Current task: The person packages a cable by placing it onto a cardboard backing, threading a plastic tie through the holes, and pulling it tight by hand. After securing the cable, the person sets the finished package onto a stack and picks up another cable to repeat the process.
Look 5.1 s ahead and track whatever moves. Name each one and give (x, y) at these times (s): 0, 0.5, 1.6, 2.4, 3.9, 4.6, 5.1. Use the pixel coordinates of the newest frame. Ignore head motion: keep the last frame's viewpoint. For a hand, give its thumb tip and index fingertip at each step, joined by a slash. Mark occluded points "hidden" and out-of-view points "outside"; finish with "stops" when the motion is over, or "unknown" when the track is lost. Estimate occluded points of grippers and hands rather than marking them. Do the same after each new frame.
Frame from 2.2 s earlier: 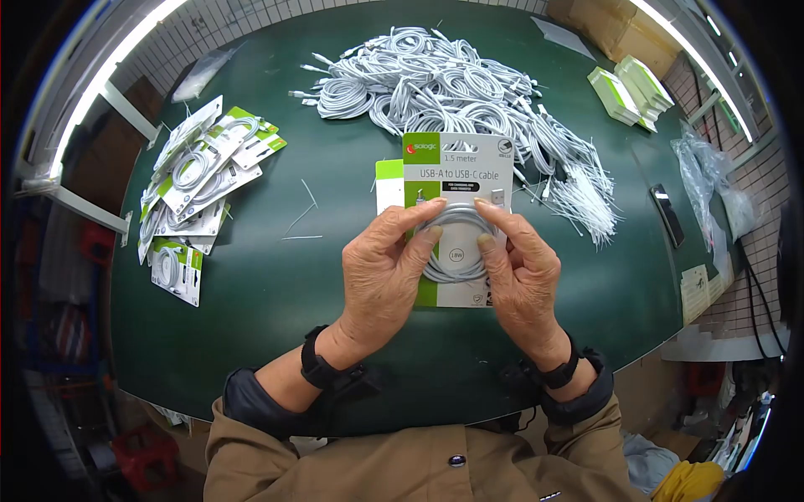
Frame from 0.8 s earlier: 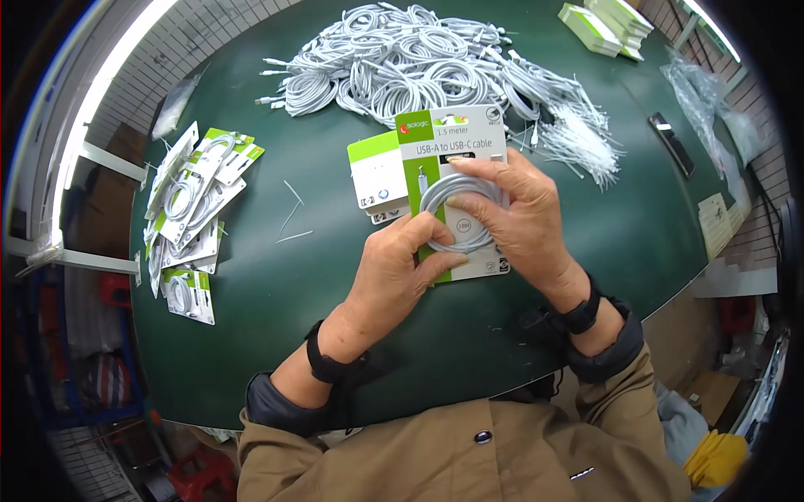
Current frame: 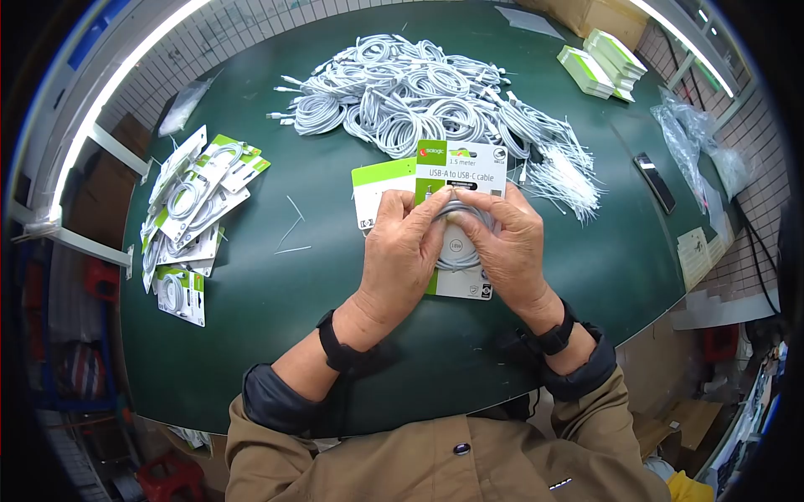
green and white cardboard backing card: (459, 221) (455, 219) (450, 220) (452, 231) (455, 233) (455, 239) (453, 242)
coiled white USB cable: (457, 235) (451, 234) (444, 239) (449, 250) (456, 250) (451, 253) (454, 259)
left hand: (439, 223)/(447, 191) (436, 223)/(443, 193) (439, 223)/(444, 196) (449, 224)/(436, 203) (424, 239)/(423, 222) (416, 210)/(407, 180) (457, 249)/(461, 219)
right hand: (455, 218)/(458, 191) (456, 217)/(459, 194) (455, 211)/(450, 202) (460, 214)/(487, 161) (467, 205)/(456, 177) (466, 212)/(446, 206) (475, 198)/(443, 206)

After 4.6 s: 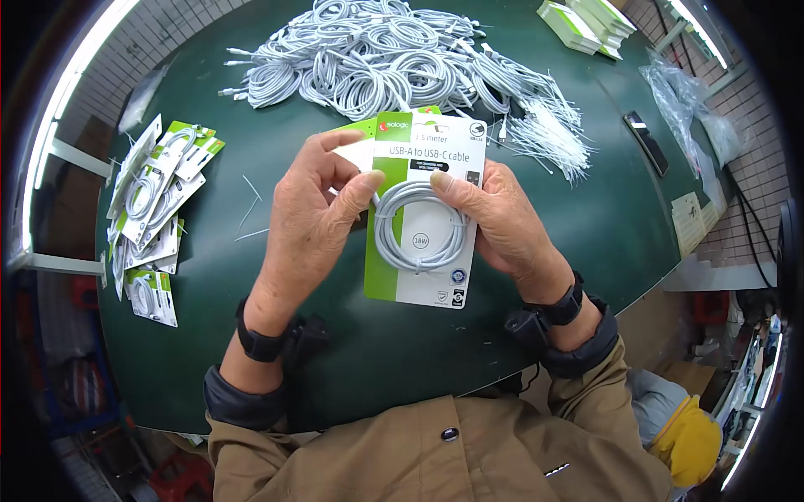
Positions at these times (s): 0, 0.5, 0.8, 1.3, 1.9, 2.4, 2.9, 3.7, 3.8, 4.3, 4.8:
green and white cardboard backing card: (425, 210) (423, 213) (425, 217) (436, 215) (427, 226) (428, 225) (426, 238) (416, 245) (416, 245) (428, 227) (434, 219)
coiled white USB cable: (421, 226) (425, 233) (426, 237) (434, 229) (440, 246) (441, 252) (433, 264) (430, 273) (429, 274) (431, 252) (430, 244)
left hand: (376, 179)/(364, 144) (429, 220)/(431, 185) (433, 219)/(432, 193) (426, 215)/(424, 181) (423, 239)/(440, 203) (428, 243)/(450, 219) (424, 252)/(448, 232) (429, 267)/(451, 247) (430, 266)/(452, 246) (414, 240)/(429, 210) (413, 227)/(424, 202)
right hand: (435, 177)/(412, 171) (446, 159)/(408, 170) (452, 158)/(414, 172) (457, 158)/(425, 165) (447, 173)/(414, 186) (445, 174)/(415, 188) (436, 186)/(411, 209) (428, 191)/(401, 213) (427, 191)/(401, 215) (449, 167)/(415, 175) (453, 161)/(421, 167)

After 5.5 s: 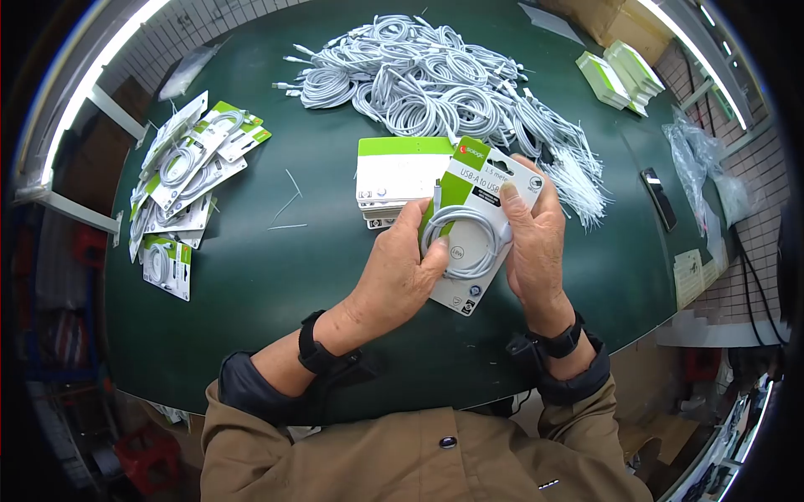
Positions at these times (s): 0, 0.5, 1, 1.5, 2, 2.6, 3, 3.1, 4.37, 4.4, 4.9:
green and white cardboard backing card: (475, 226) (461, 225) (462, 224) (463, 219) (464, 224) (464, 228) (457, 193) (464, 200) (451, 240) (451, 240) (447, 249)
coiled white USB cable: (461, 242) (454, 241) (452, 241) (452, 238) (453, 243) (454, 249) (449, 213) (455, 219) (451, 262) (452, 264) (450, 273)
left hand: (444, 238)/(439, 204) (424, 244)/(430, 189) (422, 240)/(433, 186) (424, 241)/(428, 175) (427, 246)/(434, 185) (435, 245)/(447, 194) (424, 220)/(427, 162) (435, 222)/(431, 165) (459, 247)/(462, 234) (459, 248)/(462, 234) (447, 254)/(454, 242)
right hand: (508, 181)/(501, 167) (463, 225)/(465, 201) (456, 225)/(460, 208) (448, 228)/(449, 211) (447, 229)/(448, 216) (455, 230)/(457, 219) (482, 193)/(489, 165) (486, 193)/(465, 181) (476, 210)/(449, 217) (475, 211)/(449, 218) (468, 214)/(442, 233)

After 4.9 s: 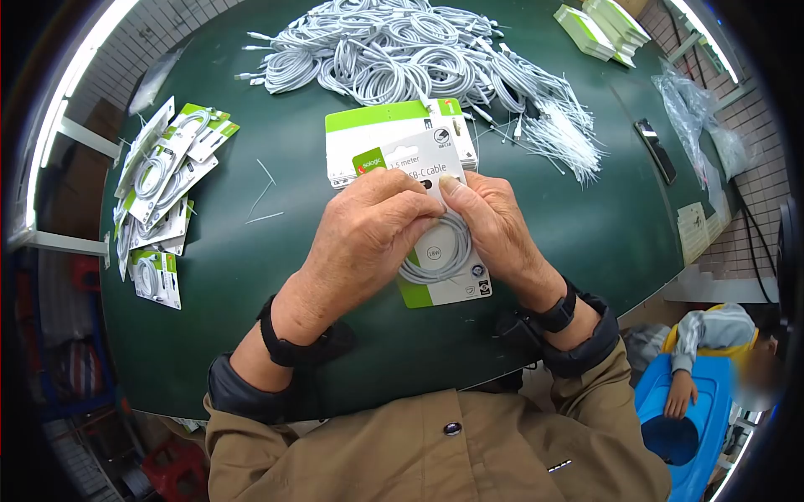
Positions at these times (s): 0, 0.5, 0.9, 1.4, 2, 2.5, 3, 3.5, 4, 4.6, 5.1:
green and white cardboard backing card: (428, 220) (429, 223) (426, 228) (428, 226) (420, 230) (433, 212) (450, 197) (439, 216) (438, 212) (447, 185) (437, 184)
coiled white USB cable: (433, 246) (434, 250) (432, 252) (435, 251) (429, 254) (437, 233) (450, 215) (448, 235) (443, 231) (443, 212) (437, 211)
left hand: (428, 225)/(433, 212) (432, 226)/(439, 214) (431, 230)/(445, 218) (437, 237)/(453, 221) (432, 246)/(452, 234) (430, 223)/(448, 195) (425, 222)/(442, 191) (422, 275)/(442, 270) (421, 270)/(434, 266) (419, 187)/(429, 169) (418, 183)/(426, 172)
right hand: (446, 179)/(422, 203) (447, 182)/(424, 206) (445, 181)/(420, 204) (446, 181)/(422, 203) (443, 184)/(420, 213) (465, 163)/(432, 176) (487, 142)/(449, 151) (466, 158)/(433, 175) (462, 158)/(433, 179) (477, 151)/(453, 150) (451, 157)/(464, 115)

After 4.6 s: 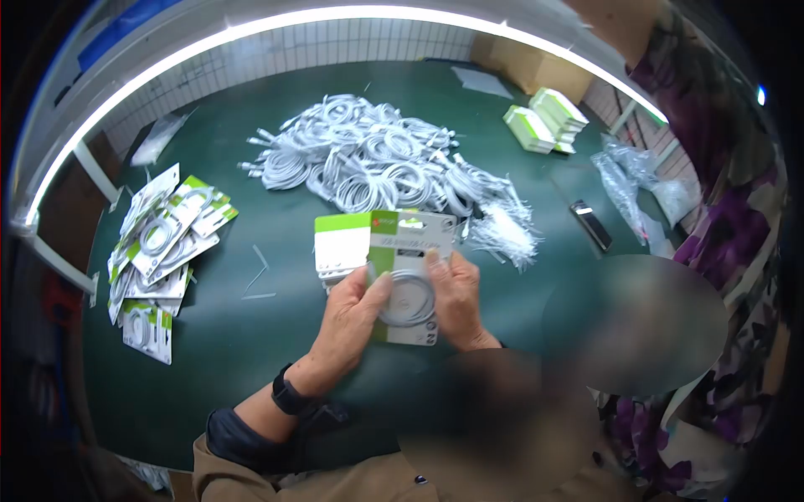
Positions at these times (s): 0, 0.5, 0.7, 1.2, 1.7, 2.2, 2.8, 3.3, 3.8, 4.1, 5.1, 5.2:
green and white cardboard backing card: (408, 277) (401, 277) (394, 276) (397, 282) (398, 287) (391, 262) (407, 268) (403, 272) (406, 274) stops
coiled white USB cable: (406, 297) (401, 297) (396, 291) (396, 299) (397, 304) (391, 284) (403, 291) (400, 294) (404, 296) stops
left hand: (388, 279)/(395, 266) (387, 276)/(393, 268) (387, 285)/(393, 265) (388, 294)/(392, 275) (387, 297)/(390, 276) (380, 281)/(383, 256) (368, 260)/(395, 262) (379, 272)/(395, 264) (384, 283)/(397, 274) (390, 281)/(395, 267) (393, 334)/(398, 328) (391, 332)/(399, 325)
right hand: (429, 252)/(413, 252) (411, 257)/(421, 225) (418, 266)/(427, 233) (407, 283)/(402, 273) (408, 287)/(402, 280) (434, 251)/(445, 227) (421, 264)/(409, 254) (414, 273)/(407, 260) (417, 265)/(404, 259) (419, 260)/(405, 255) (409, 272)/(399, 269) (413, 267)/(402, 264)

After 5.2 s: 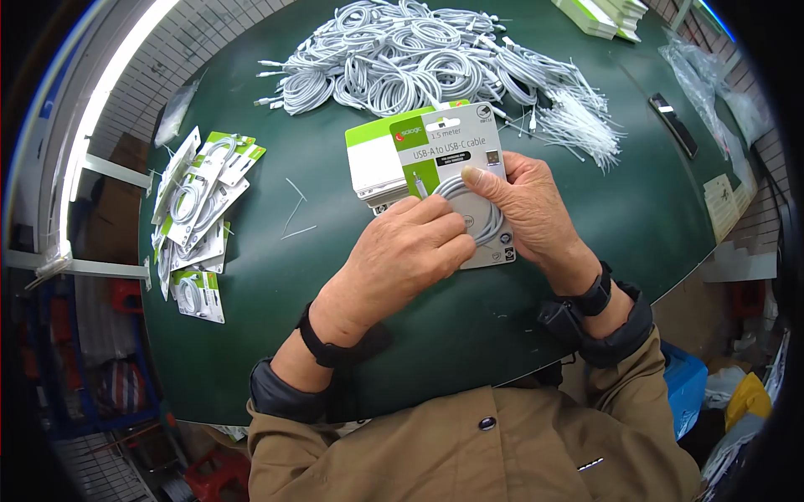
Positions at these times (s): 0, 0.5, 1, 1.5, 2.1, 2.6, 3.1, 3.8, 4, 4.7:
green and white cardboard backing card: (457, 188) (471, 170) (475, 168) (467, 172) (446, 172) (437, 176) (432, 171) (416, 169) (395, 178) (146, 238)
coiled white USB cable: (466, 211) (467, 189) (464, 191) (466, 195) (445, 202) (440, 196) (434, 192) (421, 200) (399, 200) (143, 248)
left hand: (448, 257)/(457, 248) (490, 232)/(484, 194) (479, 221)/(481, 203) (407, 180)/(385, 149) (411, 199)/(423, 186) (401, 190)/(415, 177) (394, 186)/(408, 173) (421, 211)/(433, 203) (392, 215)/(403, 205) (272, 157)/(278, 145)
right hand: (467, 171)/(455, 168) (488, 152)/(472, 148) (483, 158)/(473, 151) (480, 154)/(466, 144) (469, 176)/(458, 155) (449, 198)/(450, 152) (440, 211)/(443, 151) (450, 216)/(449, 153) (455, 207)/(457, 139) (457, 186)/(449, 175)

